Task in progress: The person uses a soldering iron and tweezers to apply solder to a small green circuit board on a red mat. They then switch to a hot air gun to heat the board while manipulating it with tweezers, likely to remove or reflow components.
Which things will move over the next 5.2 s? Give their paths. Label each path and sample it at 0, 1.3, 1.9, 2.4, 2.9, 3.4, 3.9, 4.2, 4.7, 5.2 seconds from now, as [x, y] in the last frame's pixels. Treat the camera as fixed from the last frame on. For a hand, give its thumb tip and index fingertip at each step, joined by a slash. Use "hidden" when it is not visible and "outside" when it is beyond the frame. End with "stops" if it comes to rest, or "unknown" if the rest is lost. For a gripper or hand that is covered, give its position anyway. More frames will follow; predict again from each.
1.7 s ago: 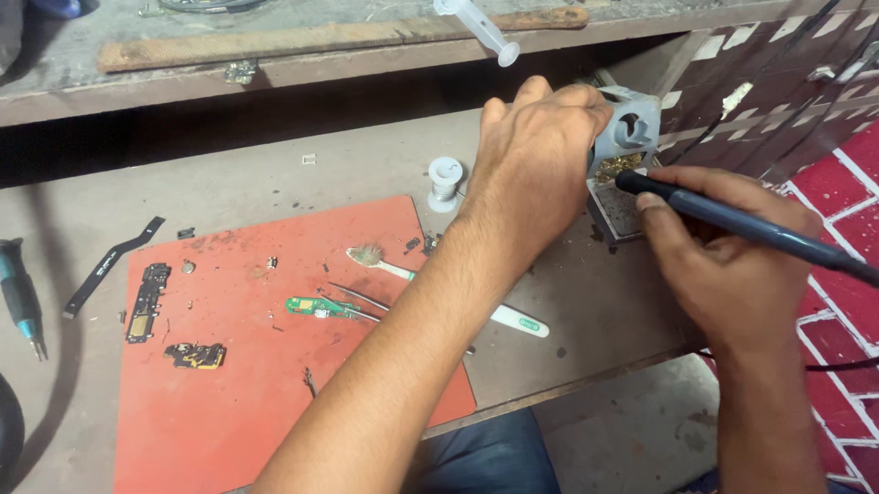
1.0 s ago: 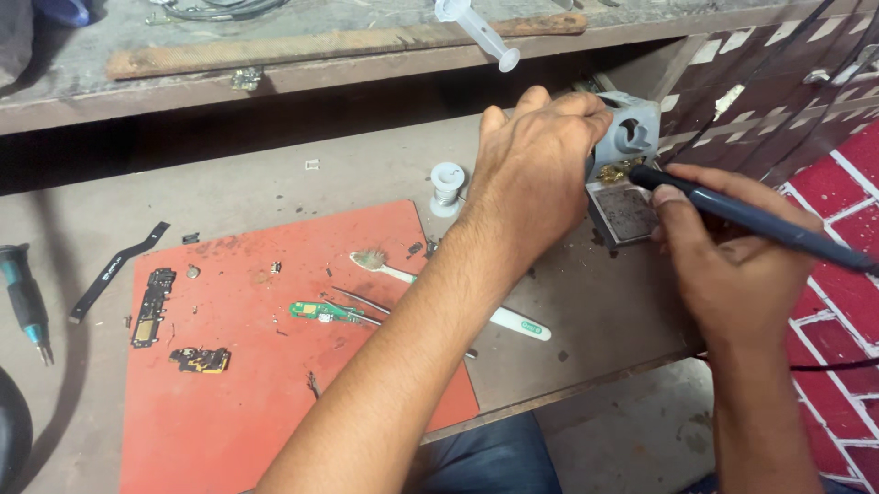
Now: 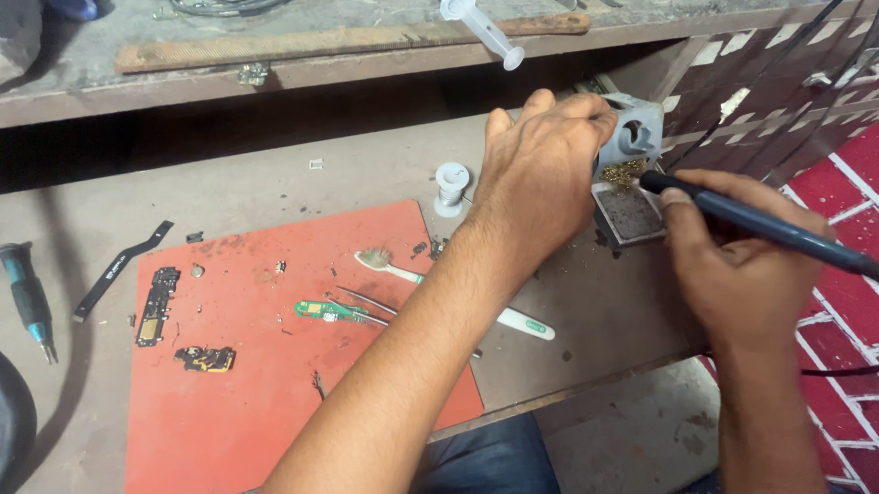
dark blue soldering iron: [755, 222] [706, 244] [543, 276] [562, 273] [532, 293] [508, 313] [504, 316] [508, 323] [498, 354] [491, 353]
metal tweezers: [386, 316] [386, 316] [386, 316] [383, 346] [245, 237] [239, 316] stops
left hand: [566, 170]/[614, 136] [395, 204]/[441, 151] [286, 269]/[309, 249] [370, 334]/[387, 325] [271, 281]/[258, 254] [278, 336]/[277, 315] [269, 340]/[272, 328] [275, 336]/[278, 320] stops
right hand: [677, 194]/[686, 174] [700, 229]/[660, 239] [488, 269]/[463, 244] [502, 257]/[487, 231] [465, 286]/[455, 260] [420, 318]/[415, 296] [419, 323]/[411, 304] [424, 337]/[418, 312] [416, 358]/[404, 329] [403, 356]/[391, 326]

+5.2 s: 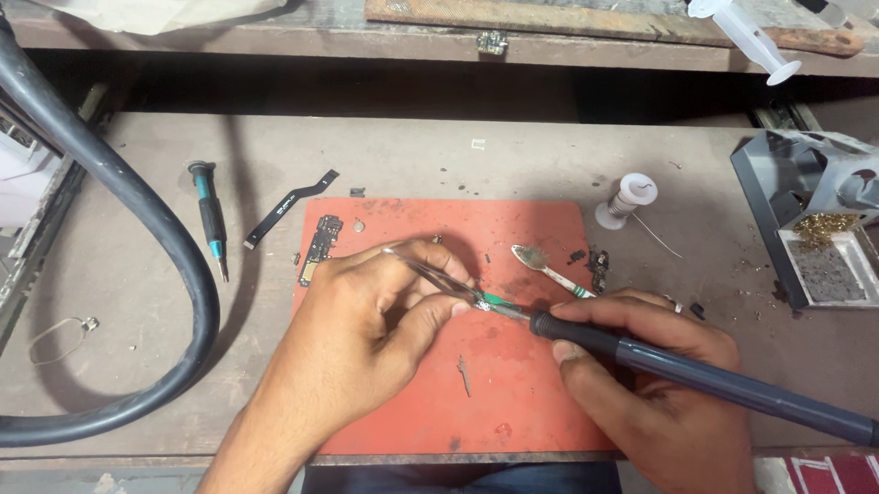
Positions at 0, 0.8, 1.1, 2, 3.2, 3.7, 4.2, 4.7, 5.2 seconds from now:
left hand: [450, 301]/[453, 288] [450, 303]/[457, 284] [450, 305]/[456, 288] [443, 304]/[443, 297] [443, 302]/[440, 298] [442, 304]/[449, 295] [445, 302]/[436, 304] [443, 304]/[441, 300] [442, 304]/[448, 292]

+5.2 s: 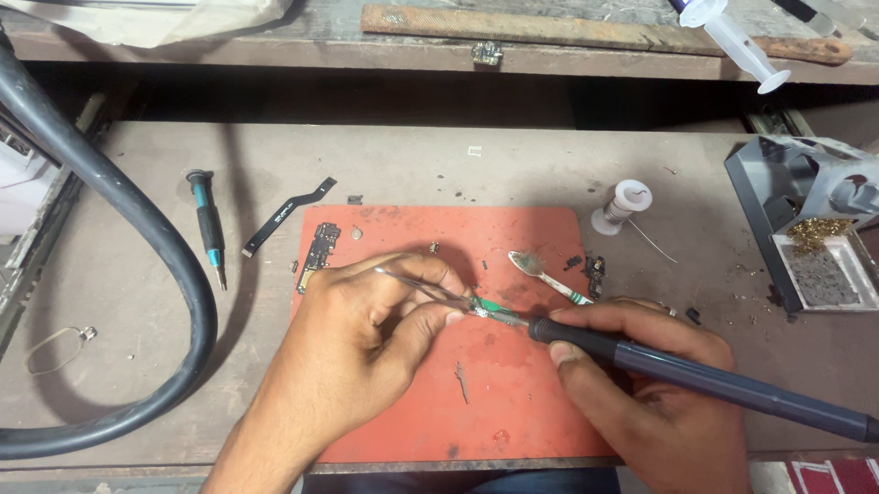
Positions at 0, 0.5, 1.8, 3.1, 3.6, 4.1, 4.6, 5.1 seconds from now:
left hand: [441, 311]/[448, 299] [442, 311]/[445, 305] [443, 313]/[447, 305] [440, 309]/[444, 304] [442, 310]/[449, 304] [440, 311]/[447, 305] [435, 311]/[444, 303] [437, 309]/[431, 316]

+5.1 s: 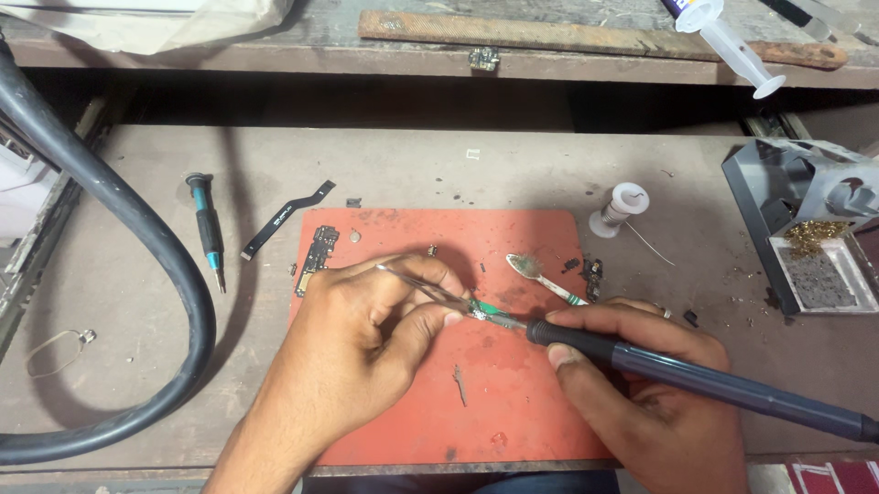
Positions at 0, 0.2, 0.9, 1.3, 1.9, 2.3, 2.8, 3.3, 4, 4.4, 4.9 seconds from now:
left hand: [435, 311]/[430, 318] [435, 313]/[432, 314] [435, 311]/[448, 302] [435, 312]/[436, 313] [435, 310]/[447, 301] [435, 312]/[436, 313] [437, 313]/[443, 307] [437, 311]/[449, 300] stops

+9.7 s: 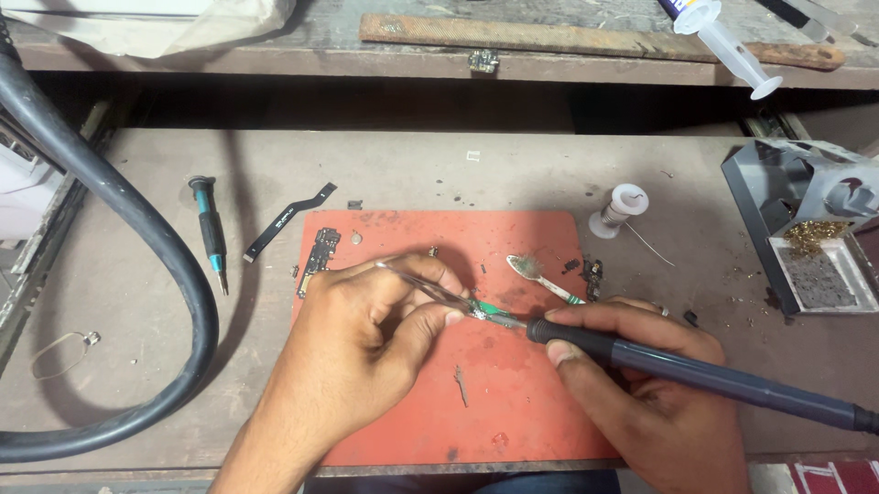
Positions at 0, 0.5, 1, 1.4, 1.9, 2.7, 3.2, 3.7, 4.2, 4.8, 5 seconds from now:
metal tweezers: [426, 285] [424, 284] [424, 284] [424, 284] [425, 284] [425, 284] [424, 284] [425, 284] [426, 283] [424, 276] [447, 254]
left hand: [435, 309]/[454, 294] [435, 311]/[453, 292] [438, 309]/[453, 293] [434, 310]/[452, 293] [438, 310]/[457, 294] [437, 309]/[452, 293] [437, 311]/[452, 295] [437, 310]/[455, 294] [438, 311]/[453, 295] [449, 303]/[452, 280] [453, 286]/[454, 271]
right hand: [561, 352]/[554, 324] [562, 354]/[553, 328] [563, 354]/[556, 329] [563, 352]/[554, 326] [561, 360]/[550, 333] [562, 358]/[554, 329] [562, 346]/[554, 315] [559, 354]/[551, 324] [563, 353]/[553, 326] [568, 356]/[558, 328] [577, 344]/[572, 311]

